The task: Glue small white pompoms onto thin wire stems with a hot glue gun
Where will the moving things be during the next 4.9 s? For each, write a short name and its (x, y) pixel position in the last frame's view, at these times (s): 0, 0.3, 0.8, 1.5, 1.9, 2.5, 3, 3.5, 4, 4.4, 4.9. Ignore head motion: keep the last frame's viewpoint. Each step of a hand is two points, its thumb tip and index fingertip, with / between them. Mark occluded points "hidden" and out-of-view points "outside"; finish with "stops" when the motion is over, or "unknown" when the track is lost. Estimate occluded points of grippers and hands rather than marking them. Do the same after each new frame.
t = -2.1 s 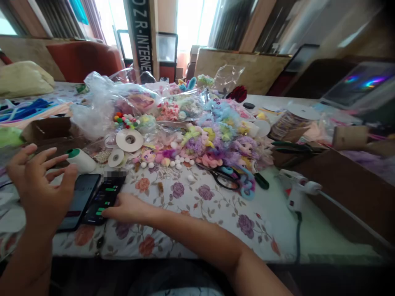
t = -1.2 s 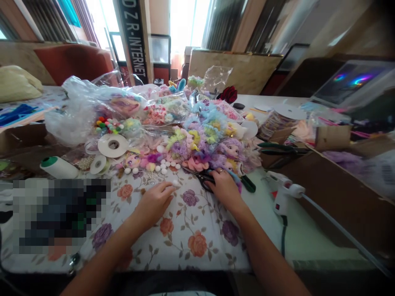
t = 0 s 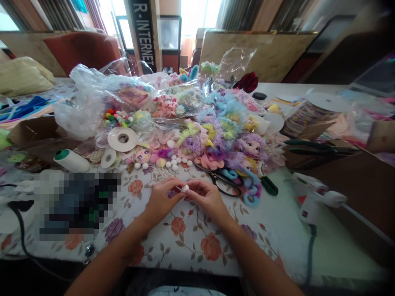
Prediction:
white hot glue gun: (315, 194) (315, 194) (315, 194) (315, 194) (315, 194) (315, 194) (315, 194) (315, 194) (263, 192) (209, 190) (197, 194)
small white pompom: (186, 189) (186, 188) (185, 189) (185, 190) (185, 189) (185, 190) (183, 190) (171, 176) (169, 174) stops
left hand: (186, 191)/(186, 186) (185, 188)/(186, 186) (187, 191)/(185, 188) (186, 191)/(184, 189) (188, 190)/(184, 188) (188, 191)/(185, 189) (185, 189)/(182, 188) (171, 175)/(168, 174) (168, 174)/(165, 173) (164, 171)/(161, 171) (166, 174)/(163, 173)
right hand: (186, 191)/(185, 186) (186, 189)/(187, 187) (185, 191)/(185, 189) (183, 190)/(184, 190) (185, 188)/(184, 189) (185, 189)/(186, 192) (194, 187)/(190, 188) (314, 219)/(343, 222) unknown

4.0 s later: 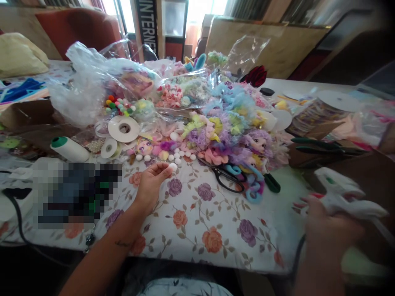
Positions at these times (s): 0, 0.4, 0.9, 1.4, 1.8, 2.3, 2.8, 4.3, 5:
white hot glue gun: (272, 188) (215, 183) (202, 187) (201, 186) (201, 186) (200, 188) (277, 192) (310, 188) (310, 188)
small white pompom: (173, 168) (168, 165) (171, 166) (171, 167) (171, 167) (170, 167) (161, 162) (149, 155) (170, 167)
left hand: (172, 167)/(169, 166) (168, 164)/(164, 164) (171, 167)/(167, 166) (172, 167)/(167, 167) (171, 167)/(167, 167) (171, 167)/(167, 166) (164, 162)/(158, 162) (150, 156)/(144, 156) (171, 167)/(166, 166)

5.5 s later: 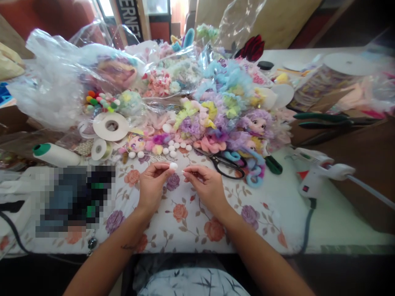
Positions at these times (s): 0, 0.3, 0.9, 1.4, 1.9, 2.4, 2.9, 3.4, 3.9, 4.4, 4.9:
left hand: (174, 168)/(170, 167) (175, 169)/(170, 167) (177, 171)/(172, 170) (177, 173)/(173, 171) (178, 174)/(174, 172) (180, 175)/(177, 167) (180, 174)/(177, 165) (179, 173)/(179, 165) (179, 174)/(180, 168) (163, 179)/(158, 164) (100, 209)/(75, 197)

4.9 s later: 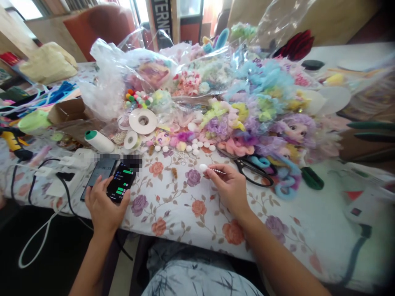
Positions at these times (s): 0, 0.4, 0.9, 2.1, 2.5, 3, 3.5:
thin silver wire stem: (215, 171) (215, 171) (216, 172) (204, 176) stops

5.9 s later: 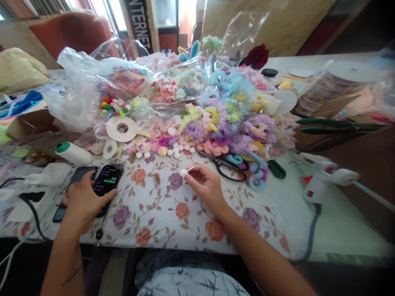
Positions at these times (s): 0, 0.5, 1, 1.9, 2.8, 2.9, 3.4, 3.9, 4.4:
thin silver wire stem: (191, 169) (191, 169) (190, 169) (180, 182) (191, 167) (191, 167) (190, 168) (181, 176) (179, 180)

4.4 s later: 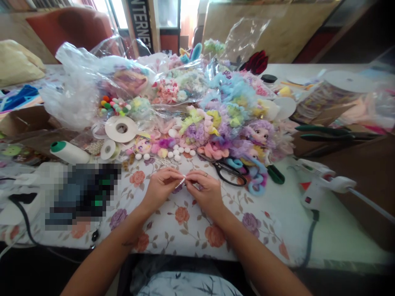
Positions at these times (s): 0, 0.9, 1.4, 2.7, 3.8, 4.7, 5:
small white pompom: (183, 179) (181, 176) (142, 162) stops
small white pompom: (177, 157) (177, 157) (177, 157) (185, 175) (182, 178) stops
left hand: (184, 180)/(187, 178) (180, 175)/(178, 172) (145, 162)/(142, 160) (183, 179)/(183, 172) (183, 180)/(182, 176) (185, 181)/(183, 179) (185, 181)/(183, 180)
right hand: (187, 180)/(183, 180) (186, 176)/(184, 173) (188, 174)/(186, 172) (188, 180)/(187, 173) (183, 181)/(185, 180) stops

